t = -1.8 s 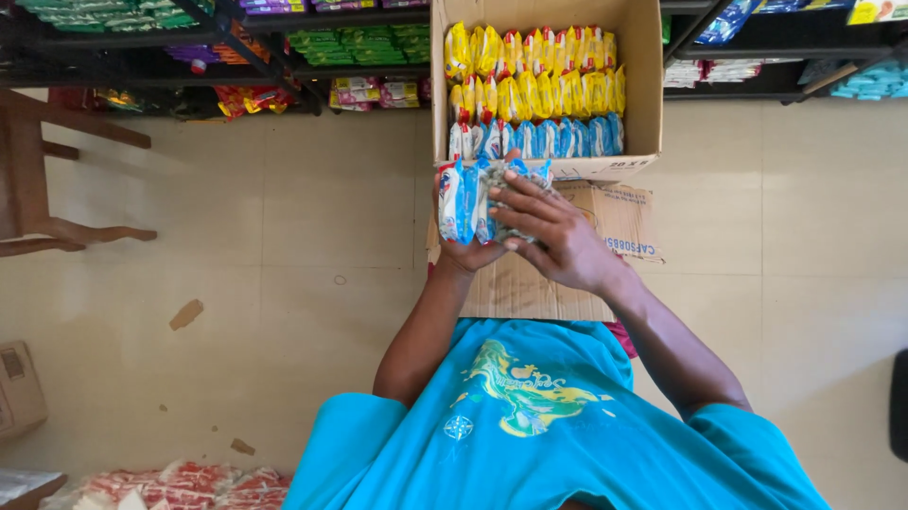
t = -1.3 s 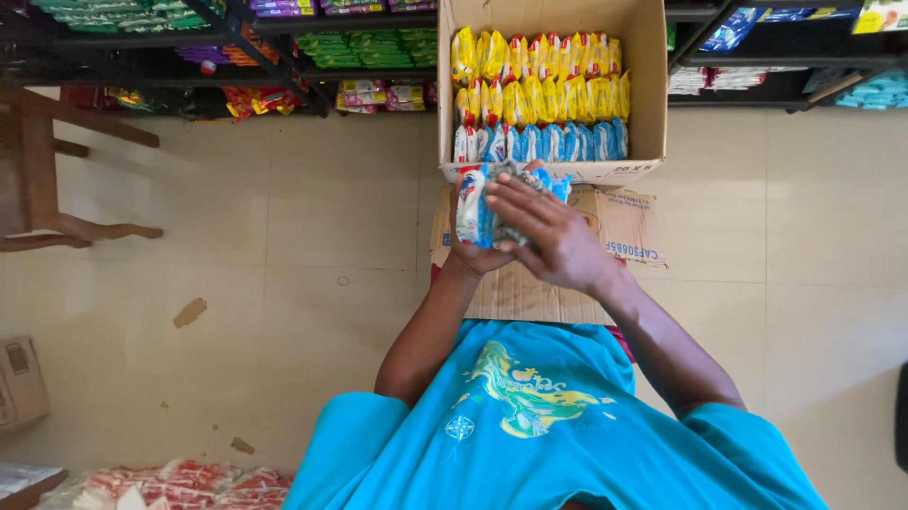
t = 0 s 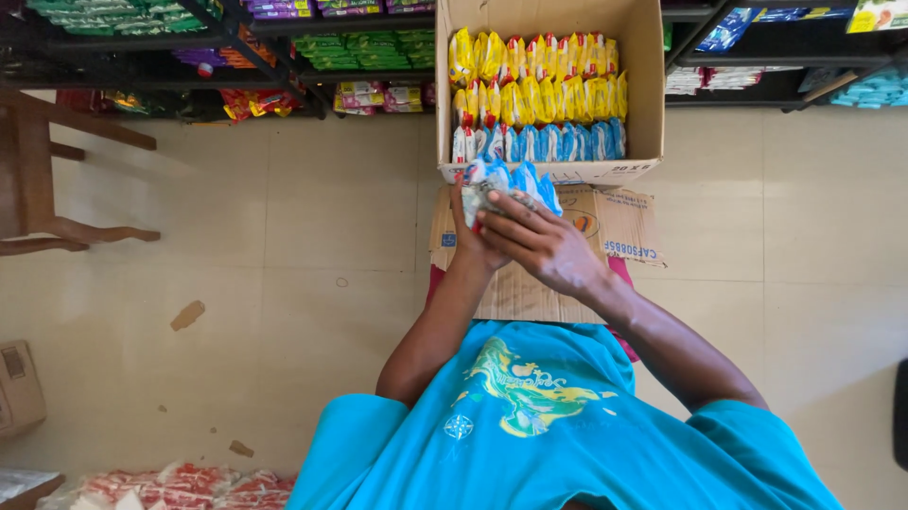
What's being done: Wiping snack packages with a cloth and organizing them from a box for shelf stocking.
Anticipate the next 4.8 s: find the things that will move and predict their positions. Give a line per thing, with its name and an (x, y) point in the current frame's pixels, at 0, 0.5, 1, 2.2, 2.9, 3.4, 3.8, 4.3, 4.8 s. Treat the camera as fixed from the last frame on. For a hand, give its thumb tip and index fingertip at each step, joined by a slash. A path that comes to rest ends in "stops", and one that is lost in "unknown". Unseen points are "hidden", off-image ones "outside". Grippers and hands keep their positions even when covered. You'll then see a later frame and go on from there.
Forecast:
bunch of blue and white packets: (505, 193) (504, 185) (501, 210) (495, 237) (497, 224) (485, 198) (495, 208) (498, 221) (493, 210)
grey wiping cloth: (485, 195) (499, 209) (537, 204) (575, 212) (579, 200) (542, 197) (533, 193) (519, 206) (518, 192)
left hand: (455, 175)/(499, 174) (445, 175)/(476, 156) (443, 177)/(519, 159) (471, 241)/(503, 224) (447, 205)/(508, 179) (439, 192)/(471, 165) (464, 202)/(501, 163) (479, 214)/(510, 188) (467, 196)/(500, 172)
right hand: (496, 241)/(483, 231) (511, 250)/(494, 241) (532, 220)/(528, 188) (567, 209)/(560, 199) (568, 200)/(559, 186) (539, 196)/(541, 175) (530, 191)/(523, 177) (518, 203)/(504, 169) (508, 221)/(495, 199)

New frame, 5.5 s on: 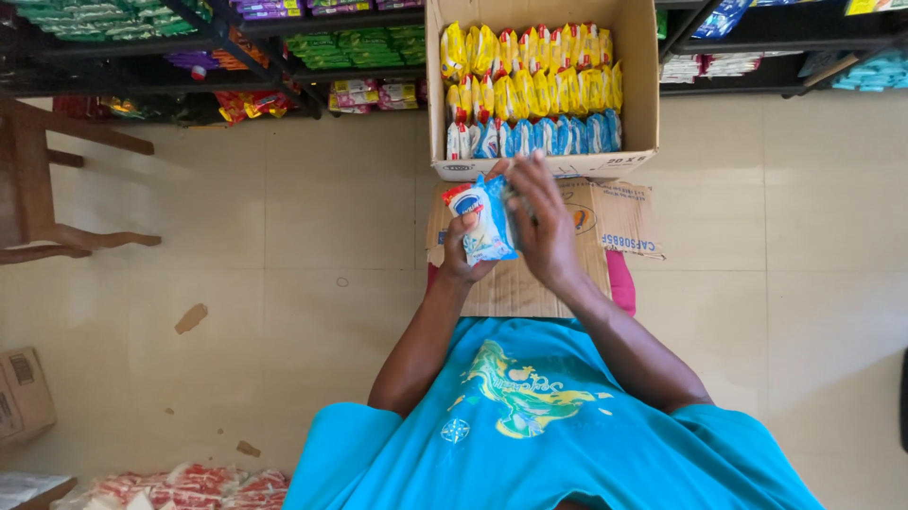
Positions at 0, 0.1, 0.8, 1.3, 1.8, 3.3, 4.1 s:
bunch of blue and white packets: (487, 220) (494, 223) (490, 211) (494, 198) (496, 206) (476, 195) (494, 203)
grey wiping cloth: (518, 205) (534, 182) (511, 199) (486, 223) (531, 170) (505, 181) (526, 167)
left hand: (472, 220)/(488, 195) (480, 214)/(499, 178) (473, 210)/(500, 185) (467, 195)/(491, 182) (473, 198)/(506, 176) (442, 188)/(478, 150) (460, 197)/(500, 161)
right hand: (515, 198)/(507, 172) (535, 173)/(528, 149) (506, 205)/(495, 176) (483, 230)/(470, 206) (527, 169)/(515, 148) (508, 214)/(486, 183) (526, 172)/(506, 143)

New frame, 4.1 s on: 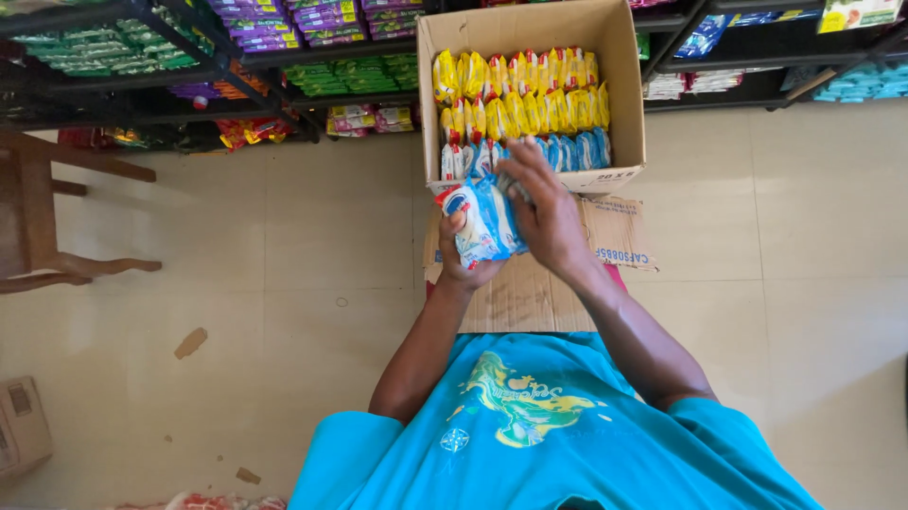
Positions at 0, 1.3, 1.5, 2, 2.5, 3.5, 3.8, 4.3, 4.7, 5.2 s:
bunch of blue and white packets: (485, 220) (512, 195) (521, 196) (492, 209) (496, 224) (477, 227) (461, 223) (480, 246) (476, 241) (470, 227)
grey wiping cloth: (514, 184) (577, 185) (584, 186) (525, 210) (532, 210) (474, 211) (507, 196) (517, 187) (499, 209) (505, 205)
left hand: (452, 215)/(489, 179) (467, 208)/(455, 188) (477, 207)/(465, 199) (499, 229)/(473, 198) (479, 230)/(488, 197) (444, 223)/(477, 202) (414, 214)/(473, 175) (436, 236)/(489, 190) (444, 232)/(483, 206) (446, 212)/(480, 185)
right hand: (514, 190)/(494, 162) (545, 190)/(564, 155) (540, 196)/(563, 154) (496, 221)/(503, 196) (509, 205)/(507, 198) (473, 225)/(460, 197) (519, 212)/(500, 181) (527, 172)/(516, 160) (500, 219)/(490, 186) (505, 221)/(498, 191)

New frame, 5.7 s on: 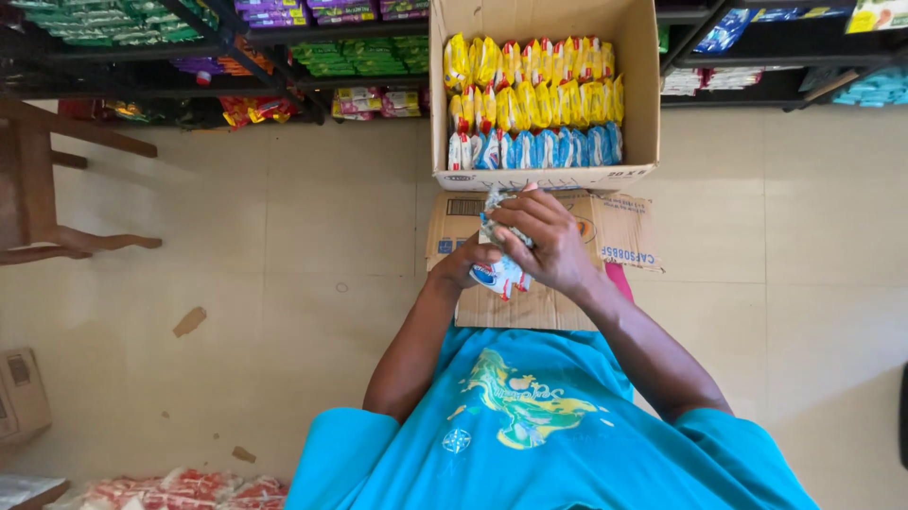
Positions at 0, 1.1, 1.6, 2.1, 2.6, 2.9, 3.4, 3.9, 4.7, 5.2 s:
bunch of blue and white packets: (502, 264) (494, 214) (491, 209) (487, 205) (476, 197) (481, 198) (497, 227) (481, 213) (500, 213) (507, 222)
grey wiping cloth: (498, 220) (571, 198) (522, 209) (509, 204) (513, 195) (545, 199) (528, 189) (507, 183) (492, 198) (547, 175)
left hand: (488, 254)/(508, 218) (458, 189)/(494, 179) (455, 191)/(501, 177) (443, 187)/(486, 171) (438, 189)/(469, 167) (433, 188)/(471, 155) (460, 214)/(496, 191) (449, 203)/(489, 177) (461, 198)/(493, 186) (474, 202)/(516, 184)
right hand: (493, 236)/(488, 219) (577, 182)/(563, 182) (503, 244)/(509, 221) (480, 245)/(490, 214) (497, 241)/(508, 198) (535, 201)/(540, 177) (517, 187)/(507, 163) (497, 213)/(495, 173) (490, 237)/(483, 206) (540, 180)/(536, 159)

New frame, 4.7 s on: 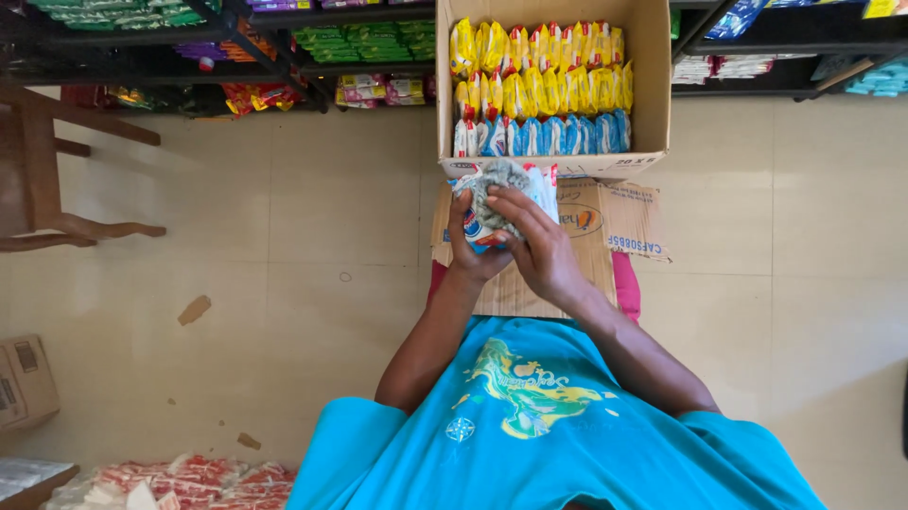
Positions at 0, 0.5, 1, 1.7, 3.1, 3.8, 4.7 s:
bunch of blue and white packets: (504, 207) (512, 216) (507, 222) (487, 209) (519, 254) (512, 243) (494, 193)
grey wiping cloth: (497, 191) (553, 168) (523, 173) (531, 190) (508, 204) (515, 192) (559, 179)
left hand: (464, 191)/(497, 179) (478, 194)/(521, 177) (473, 203)/(513, 182) (442, 193)/(501, 164) (498, 231)/(526, 232) (492, 229)/(525, 216) (444, 164)/(498, 153)
right hand: (494, 231)/(487, 199) (546, 172)/(541, 151) (520, 179)/(515, 153) (530, 212)/(520, 186) (512, 192)/(500, 197) (540, 180)/(517, 173) (545, 207)/(544, 175)

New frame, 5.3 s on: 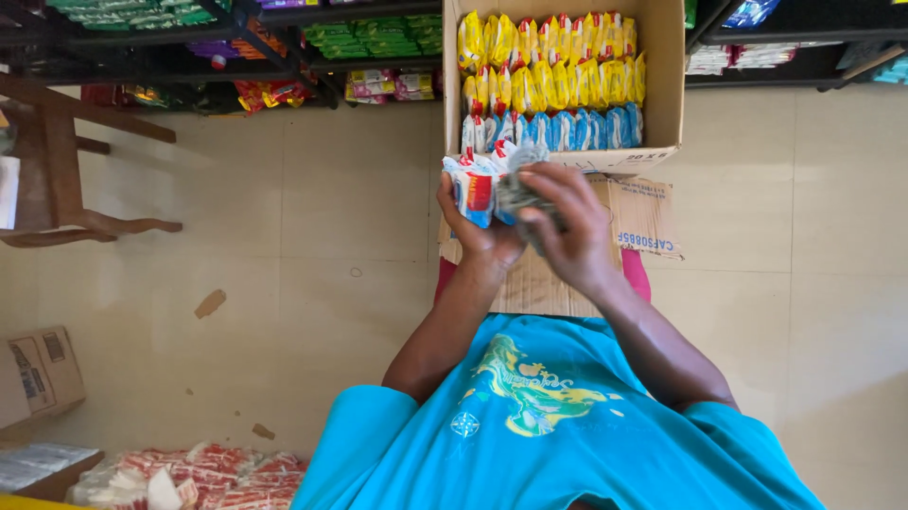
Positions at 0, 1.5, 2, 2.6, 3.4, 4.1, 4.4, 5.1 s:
bunch of blue and white packets: (490, 184) (522, 216) (544, 201) (547, 205) (530, 206) (517, 209) stops
grey wiping cloth: (524, 195) (586, 165) hidden hidden (603, 169) (556, 189) (526, 183) (508, 186)
left hand: (435, 166)/(484, 143) (484, 194)/(525, 168) (569, 198)/(514, 143) (498, 171)/(500, 169) (468, 166)/(523, 178) (446, 160)/(528, 168) (452, 165)/(523, 168) (461, 178)/(514, 173)
right hand: (520, 209)/(520, 179) (606, 143)/(598, 139) (591, 164)/(553, 157) (595, 146)/(554, 163) (617, 145)/(617, 143) (546, 202)/(546, 175) (526, 207)/(515, 186) (509, 209)/(508, 194)

